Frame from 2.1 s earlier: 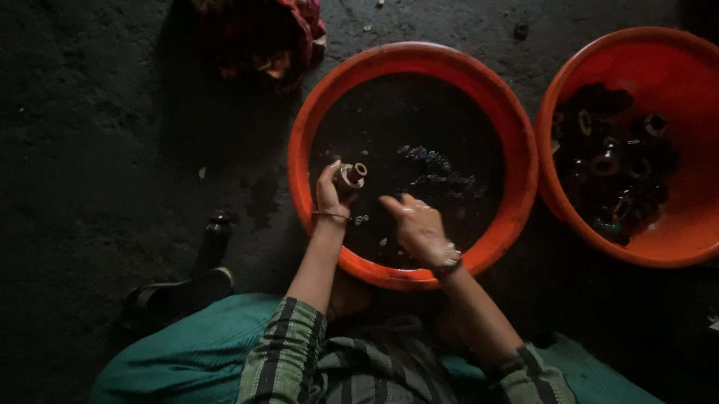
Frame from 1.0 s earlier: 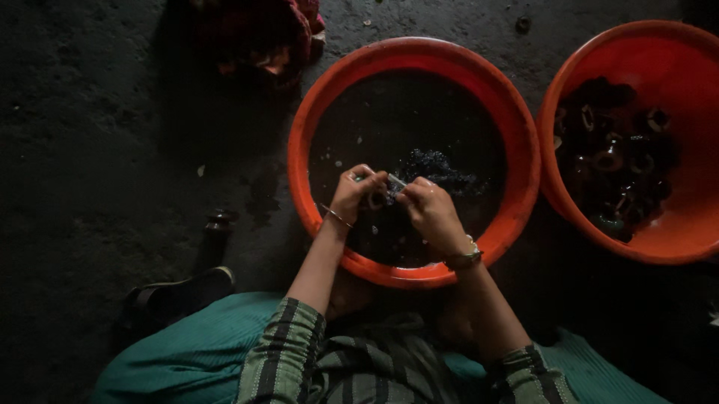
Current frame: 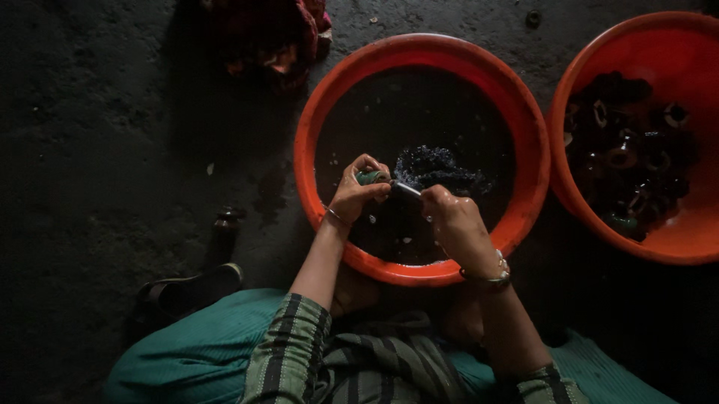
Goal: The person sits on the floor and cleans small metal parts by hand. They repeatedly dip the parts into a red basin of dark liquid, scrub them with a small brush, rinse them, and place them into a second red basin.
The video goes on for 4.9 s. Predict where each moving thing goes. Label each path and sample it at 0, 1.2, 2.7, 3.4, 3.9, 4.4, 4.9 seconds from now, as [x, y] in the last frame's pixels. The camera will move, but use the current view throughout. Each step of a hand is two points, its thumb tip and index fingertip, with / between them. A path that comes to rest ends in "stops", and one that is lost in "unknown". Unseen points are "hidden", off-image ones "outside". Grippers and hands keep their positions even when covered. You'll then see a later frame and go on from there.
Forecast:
green cylindrical metal part: [373, 180] [376, 191] [369, 192] [381, 182] [384, 165] [353, 152] [354, 184]
small thin brush: [409, 191] [400, 204] [380, 202] [394, 190] [398, 181] [382, 181] [385, 180]
left hand: [389, 186]/[379, 170] [381, 157]/[374, 172] [370, 162]/[365, 177] [374, 156]/[373, 166] [385, 150]/[378, 148] [356, 139]/[341, 137] [360, 194]/[341, 173]
right hand: [430, 197]/[423, 197] [416, 211]/[415, 215] [384, 207]/[388, 219] [402, 194]/[399, 204] [401, 187]/[396, 195] [394, 188]/[387, 195] [381, 184]/[384, 193]

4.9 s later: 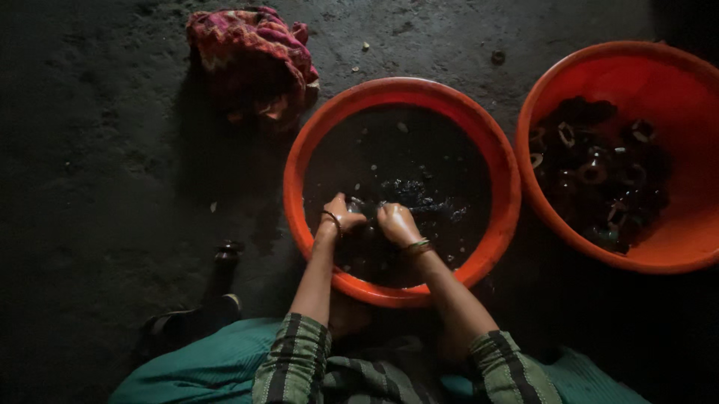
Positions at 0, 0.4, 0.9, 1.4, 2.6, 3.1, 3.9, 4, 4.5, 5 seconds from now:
green cylindrical metal part: [356, 209] [364, 199] [367, 205] [358, 205] [374, 226] stops
small thin brush: [380, 202] [382, 201] [384, 199] [375, 211] [386, 228] [391, 227] [400, 225] stops
left hand: [362, 218]/[343, 200] [365, 217]/[367, 185] [375, 229]/[375, 180] [370, 216]/[370, 200] [382, 243]/[389, 225] [391, 241]/[389, 206] stops
right hand: [381, 207]/[384, 216] [396, 203]/[390, 216] [390, 209]/[396, 223] [387, 224]/[395, 232] [400, 229]/[400, 237] [401, 221]/[401, 231] [423, 228]/[429, 237] [430, 225]/[438, 236] stops

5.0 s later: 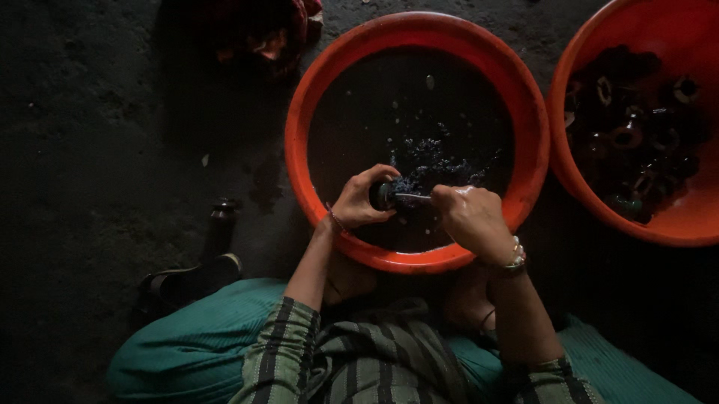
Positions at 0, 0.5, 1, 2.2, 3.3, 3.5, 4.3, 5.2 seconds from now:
green cylindrical metal part: [383, 195] [388, 194] [396, 195] [408, 186] [385, 179] [366, 172] [361, 179] [352, 144]
dark blue scrubbing rag: [435, 169] [435, 169] [435, 169] [450, 190] [422, 151] [391, 131] [370, 188] [399, 182]
left hand: [394, 212]/[400, 175] [394, 205]/[405, 169] [399, 207]/[413, 175] [413, 209]/[408, 165] [403, 191]/[387, 164] [381, 179]/[359, 161] [362, 169]/[371, 166] [336, 129]/[352, 138]
right hand: [437, 195]/[444, 211] [425, 200]/[421, 208] [413, 202]/[403, 205] [449, 192]/[436, 163] [440, 141]/[437, 130] [390, 163]/[383, 128] [370, 189]/[367, 177] [384, 178]/[386, 183]

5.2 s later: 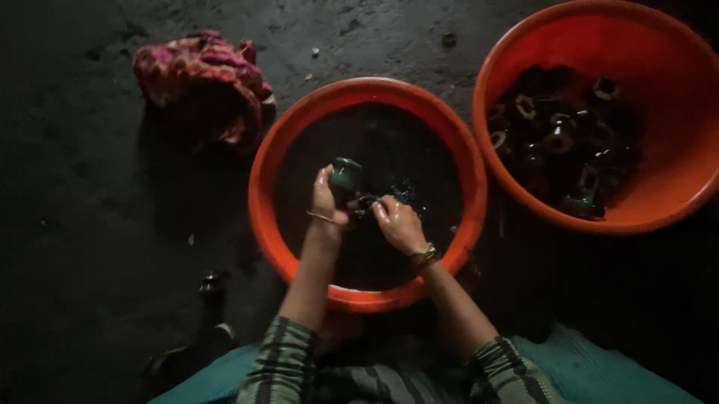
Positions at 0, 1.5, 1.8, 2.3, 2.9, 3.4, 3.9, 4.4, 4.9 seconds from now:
green cylindrical metal part: [345, 177] [421, 119] [509, 166] hidden hidden hidden hidden hidden hidden
dark blue scrubbing rag: [384, 201] [384, 208] [358, 204] [366, 198] [373, 200] [391, 199] [380, 173] [360, 177] [381, 204]
dark flanged metal part: hidden hidden hidden hidden [314, 158] [343, 193] [342, 201] [332, 193] [330, 195]
left hand: [330, 166]/[345, 172] [431, 135]/[426, 139] [510, 150]/[511, 155] [313, 144]/[298, 131] [320, 164]/[306, 147] [329, 175]/[350, 180] [329, 186]/[339, 179] [342, 206]/[327, 176] [318, 172]/[332, 181]
right hand: [377, 205]/[381, 209] [346, 216]/[352, 205] [346, 222]/[352, 212] [370, 213]/[378, 203] [381, 201]/[382, 193] [351, 198]/[352, 182] [387, 171]/[389, 159] [368, 177]/[359, 167] [335, 221]/[333, 212]

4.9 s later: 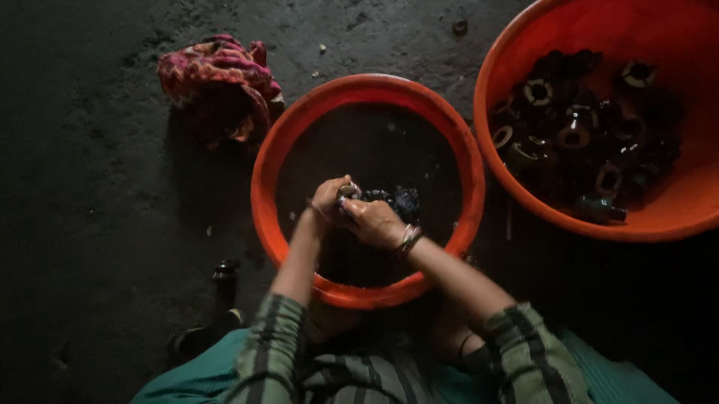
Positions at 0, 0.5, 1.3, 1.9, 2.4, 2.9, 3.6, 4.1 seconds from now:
dark blue scrubbing rag: [394, 202] [396, 203] [383, 210] [367, 212] [388, 207] [378, 201] [406, 199] [404, 190]
dark flanged metal part: [347, 195] [351, 194] [332, 187] [503, 160] hidden hidden hidden hidden
dark cylindrical metal part: hidden hidden hidden hidden hidden hidden [371, 183] [362, 200]
left hand: [335, 173]/[348, 182] [340, 173]/[365, 188] [331, 168]/[321, 173] [502, 150]/[504, 130] [343, 167]/[330, 157] [339, 195]/[330, 191] [353, 168]/[370, 174] [351, 185]/[371, 190]
right hand: [350, 220]/[348, 211] [359, 215]/[348, 201] [371, 216]/[369, 218] [364, 219]/[361, 209] [391, 210]/[383, 207] [384, 201]/[381, 200] [363, 205]/[370, 188] [402, 187]/[406, 192]

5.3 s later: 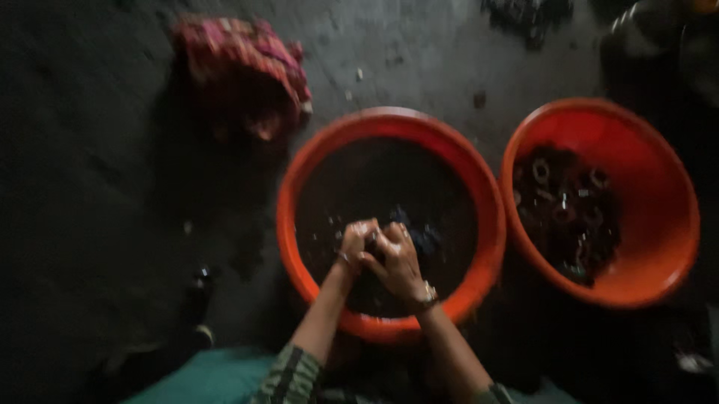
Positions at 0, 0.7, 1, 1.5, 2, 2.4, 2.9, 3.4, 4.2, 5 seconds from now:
dark cylindrical metal part: [372, 241] [375, 254] [382, 265] [406, 265] [418, 269] [407, 264] [391, 245] [378, 232] [367, 233] [368, 238]
left hand: [373, 222]/[374, 233] [380, 235]/[388, 241] [390, 237]/[405, 247] [397, 235]/[414, 248] [409, 244]/[423, 258] [402, 247]/[407, 258] [389, 241]/[393, 234] [370, 223]/[379, 227] [358, 220]/[367, 226] [362, 225]/[371, 228]
right hand: [361, 256]/[374, 243] [371, 275]/[376, 258] [392, 280]/[381, 254] [406, 271]/[413, 263] [405, 271]/[411, 267] [405, 271]/[406, 269] [400, 233]/[402, 239] [370, 244]/[377, 224] [374, 236]/[372, 237] [375, 237]/[373, 231]

